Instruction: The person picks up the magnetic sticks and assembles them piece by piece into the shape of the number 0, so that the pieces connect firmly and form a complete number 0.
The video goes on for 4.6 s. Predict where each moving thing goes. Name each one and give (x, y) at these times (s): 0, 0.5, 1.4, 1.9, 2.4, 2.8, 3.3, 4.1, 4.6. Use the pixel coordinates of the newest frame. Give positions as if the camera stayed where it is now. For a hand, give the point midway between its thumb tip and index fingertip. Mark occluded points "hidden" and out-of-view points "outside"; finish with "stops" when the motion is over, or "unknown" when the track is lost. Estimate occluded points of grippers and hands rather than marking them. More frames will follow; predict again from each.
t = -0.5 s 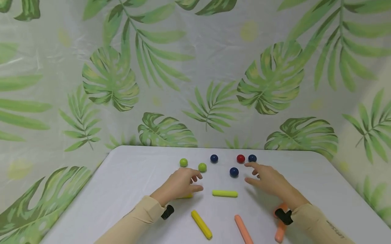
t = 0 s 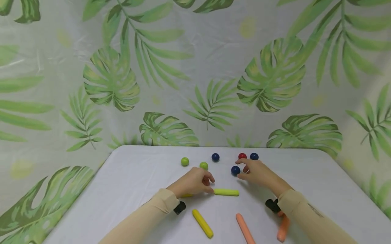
lime green magnetic stick: (227, 192) (227, 193) (226, 192) (224, 188) (222, 184) (222, 182) (223, 179) (227, 179) (227, 179)
dark blue magnetic ball: (235, 171) (236, 170) (236, 171) (239, 173) (242, 175) (244, 177) stops
left hand: (216, 187) (220, 190) (220, 191) (218, 187) (217, 184) (217, 182) (218, 180) (222, 179) (222, 179)
right hand: (239, 170) (236, 170) (235, 172) (239, 173) (242, 175) (244, 177) (244, 180) stops

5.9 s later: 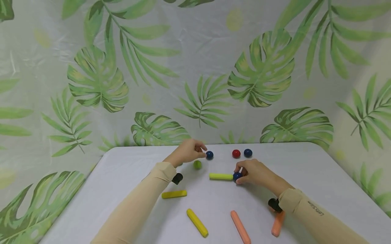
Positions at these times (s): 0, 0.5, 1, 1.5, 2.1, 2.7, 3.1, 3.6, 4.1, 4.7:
dark blue magnetic ball: (210, 155) (210, 155) (210, 155) (210, 155) (211, 153) (211, 154) (208, 160) (203, 171) (203, 176) (205, 178)
left hand: (209, 153) (211, 150) (213, 153) (214, 155) (216, 153) (216, 154) (213, 160) (208, 173) (207, 176) (208, 178)

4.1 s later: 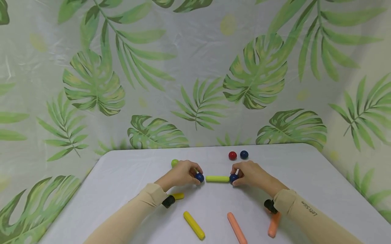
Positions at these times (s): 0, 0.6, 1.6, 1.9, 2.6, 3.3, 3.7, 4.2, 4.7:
short yellow magnetic stick: (178, 196) (178, 196) (178, 196) (178, 196) (178, 196) (178, 196) (166, 196) (167, 195) (170, 194)
left hand: (204, 178) (205, 180) (205, 178) (204, 177) (193, 177) (176, 191) (172, 197) stops
right hand: (235, 180) (235, 180) (234, 180) (233, 179) (233, 178) (217, 173) (206, 173) (202, 176) (203, 177)

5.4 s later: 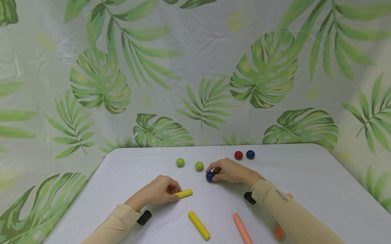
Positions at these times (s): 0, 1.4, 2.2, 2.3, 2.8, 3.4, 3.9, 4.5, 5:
short yellow magnetic stick: (181, 195) (207, 194) (211, 192) stops
left hand: (183, 196) (209, 195) (214, 194) (214, 193) (215, 191) (215, 190) (209, 185) (200, 170) (199, 164)

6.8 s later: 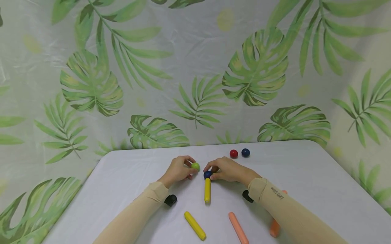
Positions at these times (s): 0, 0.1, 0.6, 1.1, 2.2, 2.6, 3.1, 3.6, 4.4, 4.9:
lime green magnetic ball: (195, 167) (196, 168) (196, 175) (197, 187) (203, 203) (203, 204) (206, 205) stops
left hand: (199, 167) (199, 168) (199, 175) (200, 187) (205, 203) (204, 204) (207, 205) (208, 204) stops
right hand: (210, 175) (210, 175) (210, 175) (210, 174) (209, 173) (209, 173) (209, 173) (209, 173) (220, 187) (207, 231)

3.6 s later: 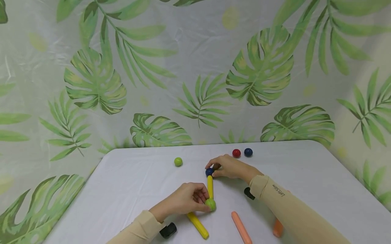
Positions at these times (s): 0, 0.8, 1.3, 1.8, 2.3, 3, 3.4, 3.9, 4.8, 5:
long yellow magnetic stick: (198, 225) (198, 225) (198, 225) (197, 225) (199, 226) (207, 231) (209, 233) (209, 232) (210, 226) (210, 225)
right hand: (212, 172) (223, 187) (211, 230) (207, 234) (211, 236) (209, 234) (209, 234) (210, 232) (211, 225) (211, 225)

